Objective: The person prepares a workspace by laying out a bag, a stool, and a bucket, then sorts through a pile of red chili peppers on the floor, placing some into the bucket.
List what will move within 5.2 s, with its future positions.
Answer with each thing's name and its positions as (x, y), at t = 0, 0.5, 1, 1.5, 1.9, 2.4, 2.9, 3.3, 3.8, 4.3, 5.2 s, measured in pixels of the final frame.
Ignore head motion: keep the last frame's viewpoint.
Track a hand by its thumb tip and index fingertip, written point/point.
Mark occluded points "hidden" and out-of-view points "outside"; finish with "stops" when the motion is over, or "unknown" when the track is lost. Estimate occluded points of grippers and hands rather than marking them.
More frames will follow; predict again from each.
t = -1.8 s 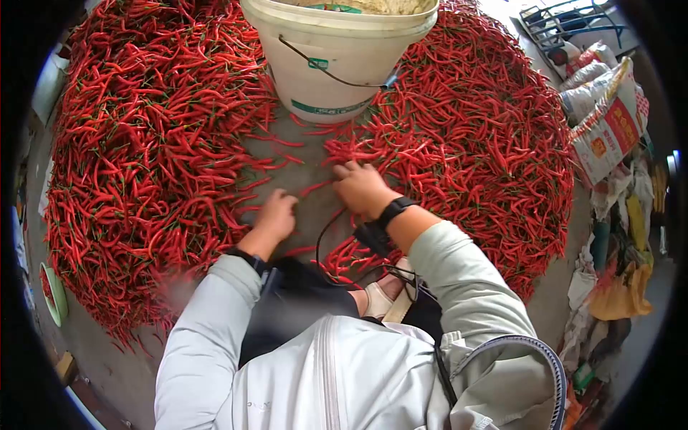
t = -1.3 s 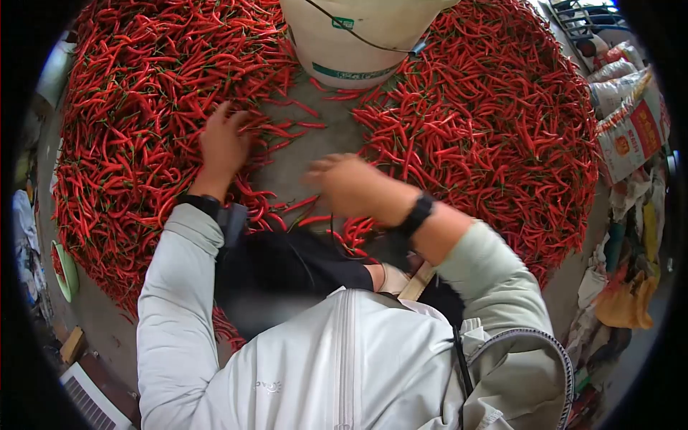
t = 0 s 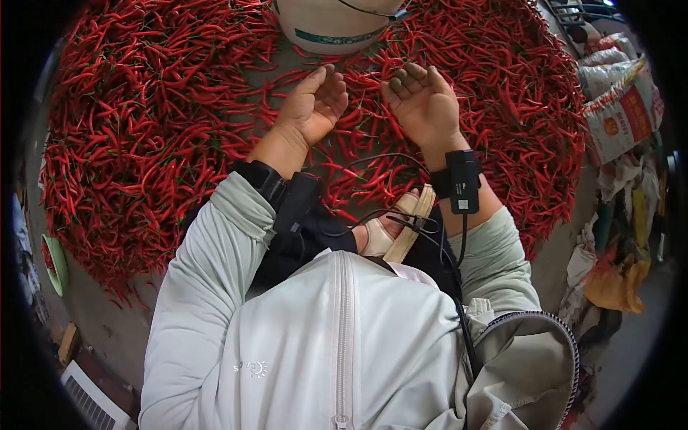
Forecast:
red chili pepper: hidden hidden hidden (341, 134) (346, 92) hidden hidden hidden hidden hidden hidden
left hand: (322, 71)/(327, 69) (234, 104)/(231, 85) (284, 112)/(289, 97) (324, 137)/(329, 128) (297, 93)/(301, 82) (299, 148)/(301, 133) (323, 148)/(333, 136) (324, 151)/(335, 134) (235, 151)/(239, 119) (261, 145)/(268, 130) (414, 124)/(421, 114)
right hand: (431, 68)/(410, 67) (274, 117)/(268, 97) (362, 123)/(358, 107) (367, 119)/(361, 98) (355, 112)/(351, 104) (330, 135)/(323, 126) (352, 141)/(348, 135) (452, 10)/outside (306, 68)/(289, 46) (365, 168)/(345, 155) (456, 116)/(460, 110)

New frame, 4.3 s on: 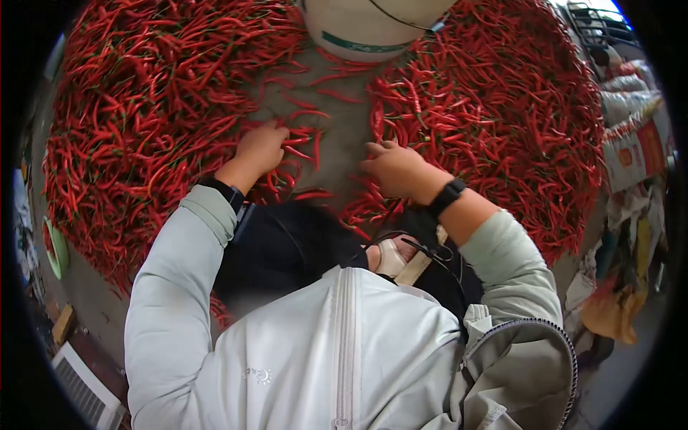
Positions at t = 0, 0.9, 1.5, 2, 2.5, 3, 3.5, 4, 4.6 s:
left hand: (278, 153)/(286, 137) (439, 146)/(447, 135) (362, 135)/(364, 123) (472, 188)/(480, 168) outside outside outside outside outside
right hand: (386, 189)/(365, 172) (483, 143)/(488, 136) (504, 146)/(501, 141) (496, 168)/(490, 160) (490, 146)/(493, 126) (444, 131)/(455, 104) (513, 109)/(529, 91) (499, 122)/(496, 109) (488, 86)/(503, 74)

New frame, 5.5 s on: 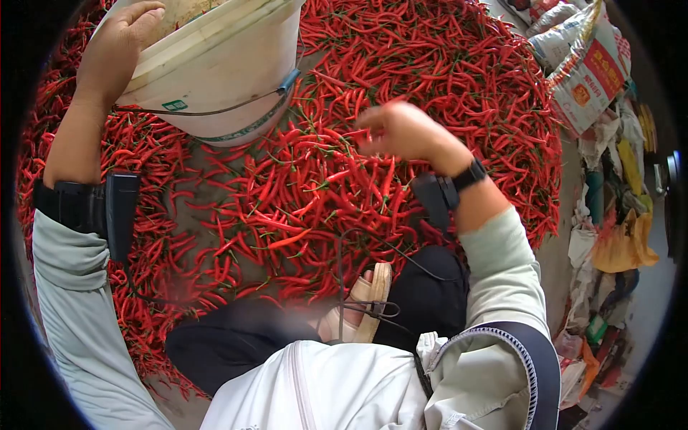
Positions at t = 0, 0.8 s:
small handful of chili scraps: (371, 133) (365, 148)
right hand: (367, 144)/(361, 126) (363, 155)/(371, 153)

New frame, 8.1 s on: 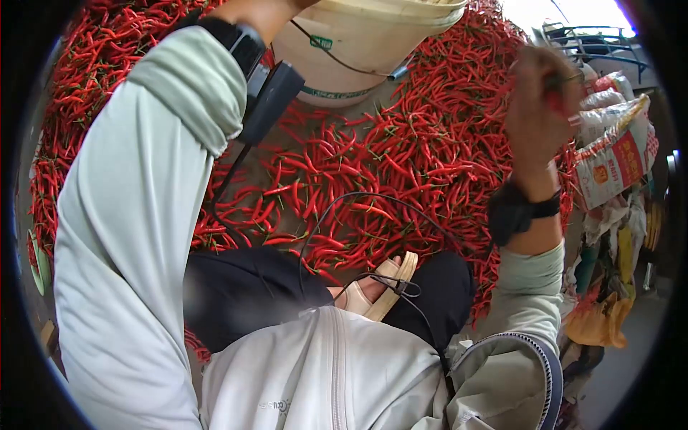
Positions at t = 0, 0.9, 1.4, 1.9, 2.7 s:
bunch of red chili peppers: hidden (351, 190) (376, 200) (428, 162) (534, 177)
left hand: outside (282, 184)/(279, 154) (336, 182)/(315, 155) (412, 130)/(415, 132) (529, 114)/(519, 101)
right hand: (536, 34)/(547, 25) (560, 333)/(561, 317) (423, 254)/(409, 241) (419, 232)/(413, 210) (553, 201)/(551, 196)

